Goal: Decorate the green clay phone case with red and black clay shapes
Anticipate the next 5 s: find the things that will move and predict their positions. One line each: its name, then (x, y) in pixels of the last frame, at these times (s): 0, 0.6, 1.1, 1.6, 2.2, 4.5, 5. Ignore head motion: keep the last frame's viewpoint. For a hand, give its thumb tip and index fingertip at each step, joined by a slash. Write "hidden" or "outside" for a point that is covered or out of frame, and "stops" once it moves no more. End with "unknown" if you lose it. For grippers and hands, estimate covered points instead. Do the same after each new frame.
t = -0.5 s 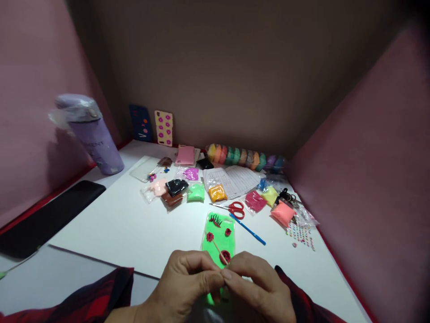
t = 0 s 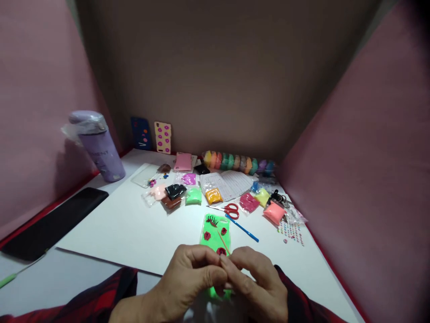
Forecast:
long wooden skewer: (226, 248) (277, 278) (289, 271) (286, 279) (286, 277) hidden hidden
left hand: (229, 269)/(227, 271) (198, 213)/(197, 223) (204, 221)/(200, 224) (199, 224)/(200, 228) (203, 230)/(204, 230) (205, 223)/(206, 225) (204, 223)/(205, 223)
right hand: (229, 275)/(222, 268) (257, 256)/(257, 246) (264, 251)/(259, 243) (260, 253)/(254, 248) (264, 252)/(259, 247) unknown

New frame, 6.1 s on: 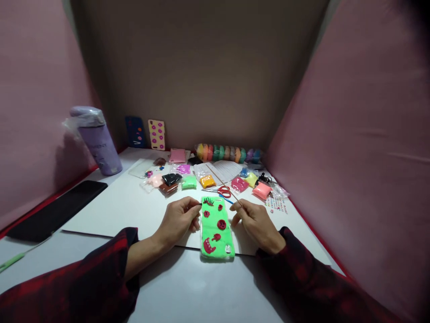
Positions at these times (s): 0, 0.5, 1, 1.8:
long wooden skewer: (228, 189) (234, 202) (229, 176) (233, 188)
small black clay piece: hidden hidden (204, 191) (208, 199)
left hand: (203, 206)/(202, 210) (212, 202)/(211, 203) (204, 193)/(204, 195) (208, 199)/(209, 201)
right hand: (235, 205)/(230, 212) (236, 193)/(243, 203) (244, 190)/(244, 187) (249, 194)/(237, 193)

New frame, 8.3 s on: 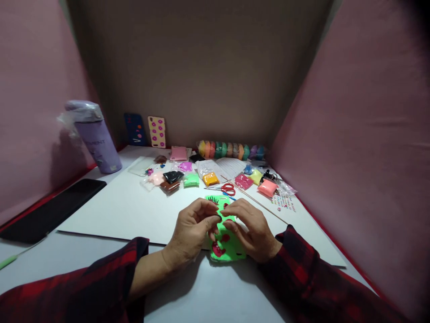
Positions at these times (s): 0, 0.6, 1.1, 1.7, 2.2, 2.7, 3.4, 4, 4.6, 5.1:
small black clay piece: (220, 215) (224, 217) (224, 218) (224, 219) (224, 219) (225, 220) (224, 226) stops
left hand: (223, 218)/(218, 213) (222, 218)/(223, 221) (221, 214)/(221, 225) (222, 217)/(221, 226) (224, 221)/(221, 227) (223, 220)/(223, 227) (225, 225)/(221, 232) stops
right hand: (227, 222)/(220, 216) (229, 222)/(226, 220) (229, 221)/(225, 220) (231, 222)/(229, 226) (231, 223)/(229, 229) (232, 221)/(228, 225) (231, 225)/(225, 226) (231, 225)/(226, 228) stops

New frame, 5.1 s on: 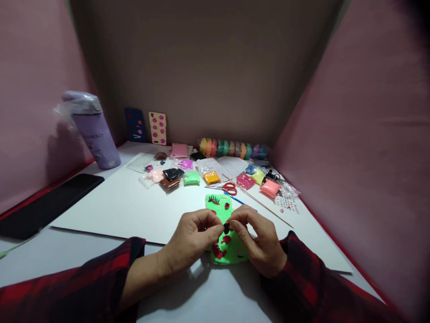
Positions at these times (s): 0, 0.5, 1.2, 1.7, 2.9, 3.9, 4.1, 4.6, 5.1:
small black clay piece: (226, 228) (227, 230) (225, 231) (225, 232) (225, 233) (225, 233) (226, 234) (223, 218) (224, 224)
left hand: (228, 228)/(221, 234) (229, 229)/(221, 236) (225, 232)/(222, 242) (222, 234)/(220, 244) (225, 232)/(220, 239) (225, 230)/(219, 238) (227, 235)/(220, 243) (225, 216)/(217, 225) (223, 218)/(222, 223)
right hand: (234, 222)/(231, 228) (233, 225)/(232, 232) (233, 227)/(225, 229) (233, 227)/(227, 234) (231, 225)/(226, 229) (230, 226)/(227, 229) (230, 225)/(229, 234) (231, 221)/(228, 232) (229, 223)/(232, 239)

